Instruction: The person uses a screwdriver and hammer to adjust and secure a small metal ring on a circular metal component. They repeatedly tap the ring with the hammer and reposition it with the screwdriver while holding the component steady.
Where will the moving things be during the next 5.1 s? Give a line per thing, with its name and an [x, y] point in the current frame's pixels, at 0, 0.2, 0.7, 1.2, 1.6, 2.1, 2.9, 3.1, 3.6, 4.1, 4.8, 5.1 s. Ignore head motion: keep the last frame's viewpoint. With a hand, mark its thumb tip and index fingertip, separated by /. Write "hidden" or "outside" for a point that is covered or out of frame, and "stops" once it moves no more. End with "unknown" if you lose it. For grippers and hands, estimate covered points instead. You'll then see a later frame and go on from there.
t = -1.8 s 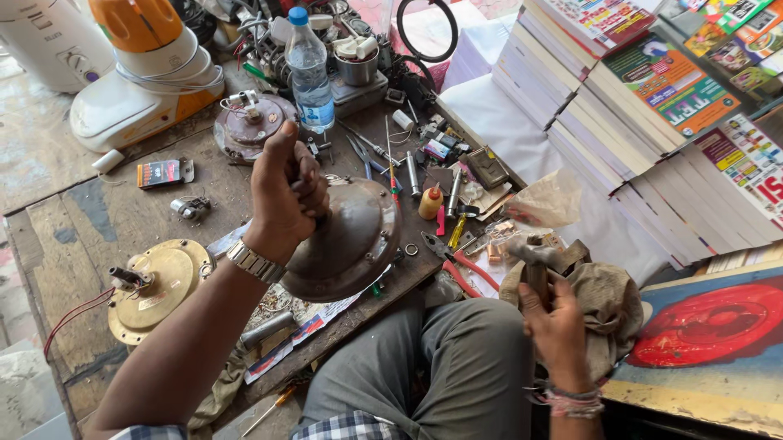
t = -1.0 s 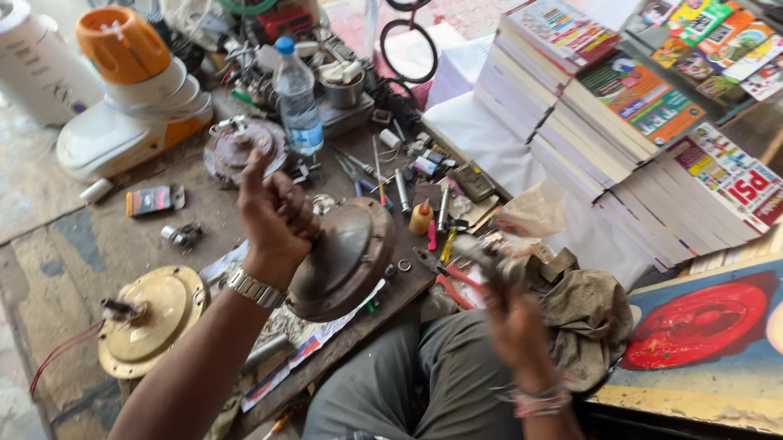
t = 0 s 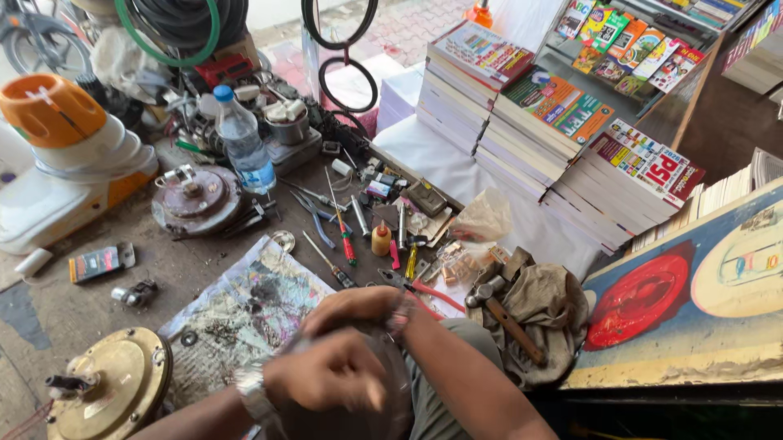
dark round fan motor housing: [345, 389] [351, 384] [271, 296] [293, 296] [296, 290] [287, 308] [312, 324] [324, 347] [287, 298] [293, 307] [299, 303] [302, 313]
ball-peen hammer with wooden handle: [505, 320] [505, 320] [505, 320] [495, 293] [455, 266] [388, 295] [499, 306] [499, 306] [499, 306] [492, 293] [430, 248] [400, 219]
left hand: [376, 385]/[357, 386] [378, 361]/[376, 368] [270, 227]/[271, 266] [275, 224]/[282, 266] [280, 226]/[285, 261] [275, 237]/[281, 272] [318, 269]/[319, 304] [325, 279]/[324, 318] [290, 236]/[290, 275] [282, 246]/[289, 282] [281, 252]/[293, 283] [297, 268]/[301, 298]
right hand: [321, 322]/[307, 331] [310, 348]/[304, 361] [499, 300]/[498, 297] [487, 304]/[499, 288] [453, 267]/[449, 262] [393, 283]/[389, 287] [356, 287]/[340, 292] [334, 281]/[327, 298] [338, 378]/[325, 371] [490, 307]/[505, 290] [439, 244]/[431, 244] [404, 221]/[395, 219]

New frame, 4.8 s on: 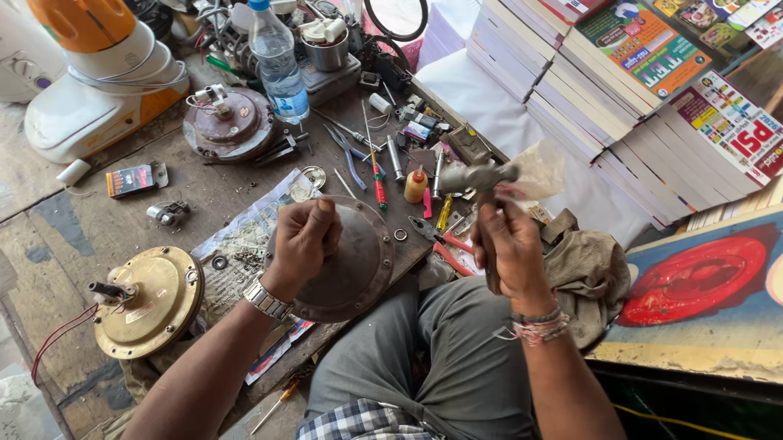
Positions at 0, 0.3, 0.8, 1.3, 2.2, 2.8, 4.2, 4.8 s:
dark round fan motor housing: [334, 258] [337, 268] [328, 274] [340, 287] [330, 273] [328, 255] [332, 267] [360, 300]
ball-peen hammer with wooden handle: [486, 214] [456, 179] [533, 255] [549, 288] [544, 277] [543, 250] [549, 286] [549, 286]
left hand: [319, 203]/[328, 236] [335, 222]/[336, 252] [326, 234]/[325, 262] [361, 239]/[354, 269] [343, 209]/[338, 245] [324, 191]/[329, 232] [323, 209]/[332, 243] [367, 240]/[366, 267]
right hand: [488, 209]/[477, 208] [451, 180]/[440, 177] [519, 258]/[526, 240] [386, 241]/[367, 250] [535, 271]/[544, 262] [533, 244]/[545, 238] [457, 248]/[426, 247] [355, 264]/[351, 267]

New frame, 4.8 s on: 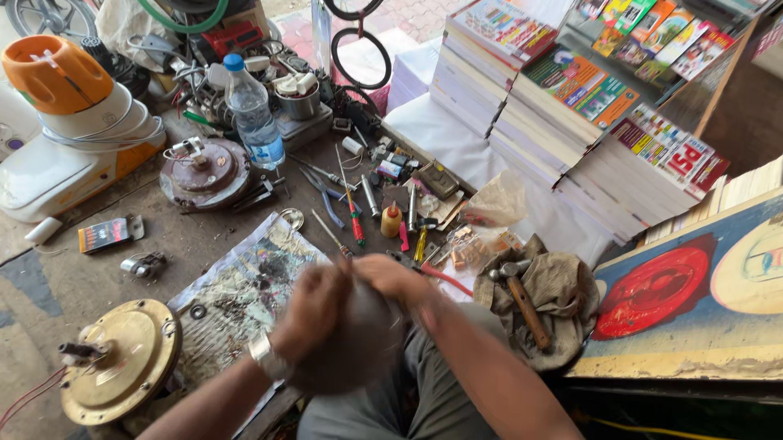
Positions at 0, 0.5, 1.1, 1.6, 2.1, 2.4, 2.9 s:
dark round fan motor housing: [343, 332] [303, 287] [303, 282] [314, 294] [315, 310] [308, 297] [320, 305]
ball-peen hammer with wooden handle: [522, 303] [522, 303] [522, 281] [501, 255] [411, 256] [507, 265] [518, 297]
left hand: [345, 272]/[346, 298] [302, 226]/[303, 266] [284, 223]/[296, 262] [308, 243]/[314, 274] [309, 252]/[319, 283] [311, 252]/[314, 282] [323, 259]/[326, 290]
right hand: [336, 297]/[333, 301] [391, 329]/[387, 344] [507, 281]/[522, 273] [497, 267]/[504, 251] [412, 260]/[413, 232] [505, 278]/[507, 248] [390, 293]/[371, 282]

